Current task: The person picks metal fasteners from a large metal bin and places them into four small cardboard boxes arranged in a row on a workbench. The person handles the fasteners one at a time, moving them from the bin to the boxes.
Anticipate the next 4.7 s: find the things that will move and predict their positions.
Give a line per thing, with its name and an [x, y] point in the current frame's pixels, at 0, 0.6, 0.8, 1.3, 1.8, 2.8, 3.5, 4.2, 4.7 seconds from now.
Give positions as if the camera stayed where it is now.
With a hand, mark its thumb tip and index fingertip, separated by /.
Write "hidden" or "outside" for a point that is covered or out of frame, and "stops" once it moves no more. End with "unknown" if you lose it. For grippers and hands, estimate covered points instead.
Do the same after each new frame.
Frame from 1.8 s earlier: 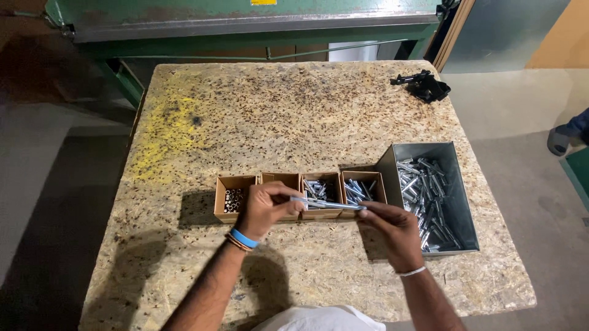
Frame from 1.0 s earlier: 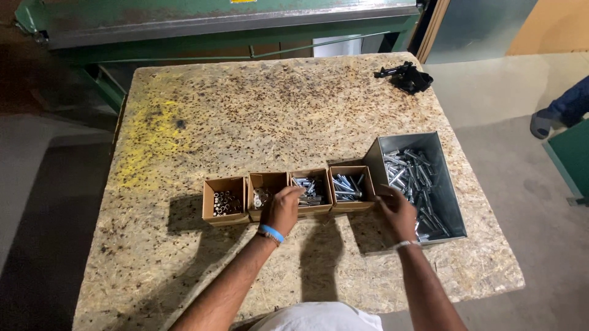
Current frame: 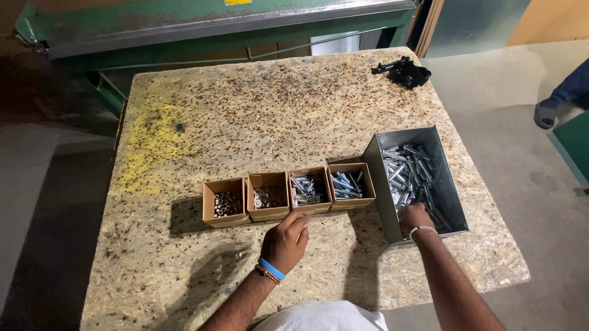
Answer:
silver anchor bolt: hidden [365, 202] [314, 231] [299, 242] [296, 221] [300, 221] [296, 222] [295, 216] [294, 217]
left hand: [305, 229]/[311, 220] [301, 236]/[304, 223] [302, 236]/[306, 222] [292, 243]/[286, 248] [283, 224]/[288, 217] [293, 217]/[285, 225] [283, 215]/[284, 221] [263, 199]/[260, 207] [259, 211]/[256, 200]
right hand: [407, 220]/[406, 218] [370, 201]/[361, 201] [324, 237]/[318, 231] [302, 248]/[303, 253] [299, 227]/[293, 221] [301, 225]/[296, 215] [295, 227]/[293, 219] stops

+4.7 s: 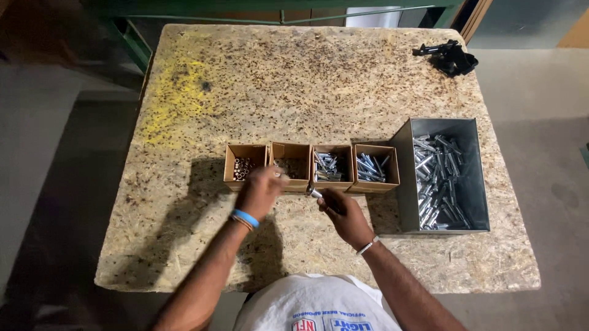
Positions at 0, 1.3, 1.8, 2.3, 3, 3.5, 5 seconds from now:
silver anchor bolt: [316, 193] [329, 184] [348, 185] [376, 176] hidden hidden hidden
left hand: [282, 183]/[280, 171] [300, 175]/[305, 160] [319, 168]/[322, 166] [325, 187]/[328, 179] [317, 199]/[320, 195] [303, 205]/[306, 202] [312, 201]/[312, 199]
right hand: [316, 203]/[317, 193] [332, 186]/[330, 183] [352, 193]/[349, 188] [373, 185]/[370, 173] [418, 207]/[421, 196] [420, 194]/[434, 202] [332, 192]/[328, 191]

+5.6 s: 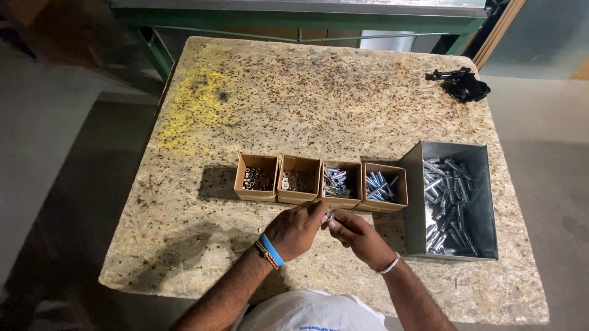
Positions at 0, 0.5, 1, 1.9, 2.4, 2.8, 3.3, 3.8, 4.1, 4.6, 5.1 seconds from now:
silver anchor bolt: [330, 218] [330, 222] [326, 212] [327, 211] [326, 213] [350, 207] [345, 206] [333, 199] [317, 197] [328, 198] [363, 190]
silver metal sleeve: hidden hidden hidden hidden hidden hidden hidden hidden hidden [317, 194] [305, 179]
left hand: [323, 215]/[325, 216] [329, 217]/[322, 223] [324, 210]/[316, 213] [320, 206]/[320, 210] [316, 207]/[317, 214] [333, 273]/[338, 244] [319, 266]/[328, 258] [270, 189]/[270, 185] [291, 181]/[287, 170] [314, 189]/[314, 183] [298, 177]/[296, 171]
right hand: [327, 220]/[327, 229] [323, 225]/[322, 232] [324, 213]/[322, 218] [321, 215]/[317, 215] [318, 214]/[316, 215] [346, 210]/[347, 214] [342, 208]/[342, 215] [334, 207]/[330, 202] [319, 202]/[316, 194] [323, 206]/[326, 192] [356, 194]/[353, 186]

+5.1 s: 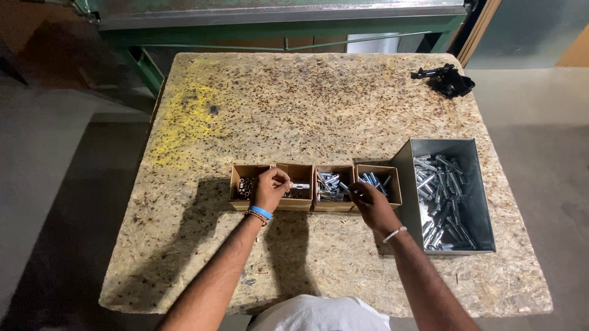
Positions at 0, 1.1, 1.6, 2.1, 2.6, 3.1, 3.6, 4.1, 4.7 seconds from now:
silver metal sleeve: [299, 186] [325, 194] hidden hidden hidden hidden hidden hidden hidden
left hand: [292, 184]/[289, 179] [317, 188]/[313, 178] [292, 201]/[292, 203] [217, 196]/[220, 201] [221, 185]/[229, 191] [209, 187]/[222, 193] [204, 187]/[220, 191] [202, 189]/[221, 193] [217, 208]/[237, 213]
right hand: [350, 197]/[346, 189] [356, 195]/[357, 188] [380, 194]/[380, 184] [368, 186]/[367, 178] [336, 187]/[334, 178] [328, 184]/[329, 176] [337, 188]/[334, 176] [421, 184]/[421, 180] [426, 234]/[422, 225]

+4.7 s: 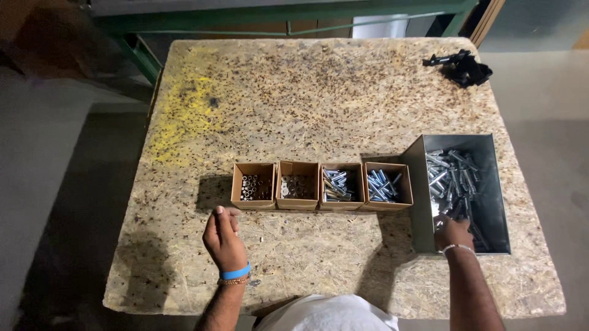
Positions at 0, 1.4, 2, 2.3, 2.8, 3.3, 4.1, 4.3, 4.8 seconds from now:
silver anchor bolt: hidden [340, 234] [321, 249] hidden hidden hidden [312, 230] [309, 230] [314, 220]
left hand: [218, 210]/[239, 215] [325, 249]/[324, 240] [313, 253]/[318, 238] [319, 249]/[308, 250] [311, 244]/[303, 243] [309, 236]/[302, 240] [305, 233]/[310, 221] [304, 233]/[304, 226] [272, 191]/[269, 189]
right hand: [434, 233]/[431, 224] [346, 236]/[341, 231] [325, 248]/[324, 259] [320, 253]/[322, 264] [315, 247]/[313, 256] [312, 243]/[306, 247] [314, 235]/[317, 243] [312, 235]/[314, 244] [316, 226]/[312, 222]

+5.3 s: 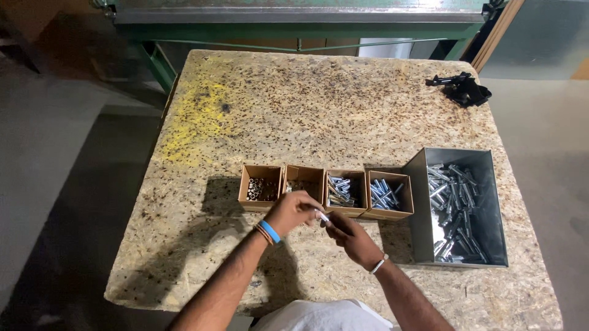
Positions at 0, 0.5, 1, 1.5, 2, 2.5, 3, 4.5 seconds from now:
silver anchor bolt: [323, 218] [339, 214] [387, 210] hidden hidden hidden hidden hidden
silver metal sleeve: hidden [334, 209] [334, 189] hidden hidden hidden hidden hidden
left hand: [318, 212]/[322, 208] [326, 200]/[327, 196] [334, 191]/[333, 180] [330, 205]/[335, 192] [339, 225]/[345, 214] [349, 243]/[354, 234] [328, 244]/[330, 238] [300, 235]/[296, 235]
right hand: [328, 224]/[322, 224] [340, 216]/[337, 208] [387, 223]/[386, 215] [399, 193]/[401, 183] [433, 241]/[443, 245] [438, 244]/[444, 243] [448, 221]/[455, 231] [312, 233]/[312, 245]

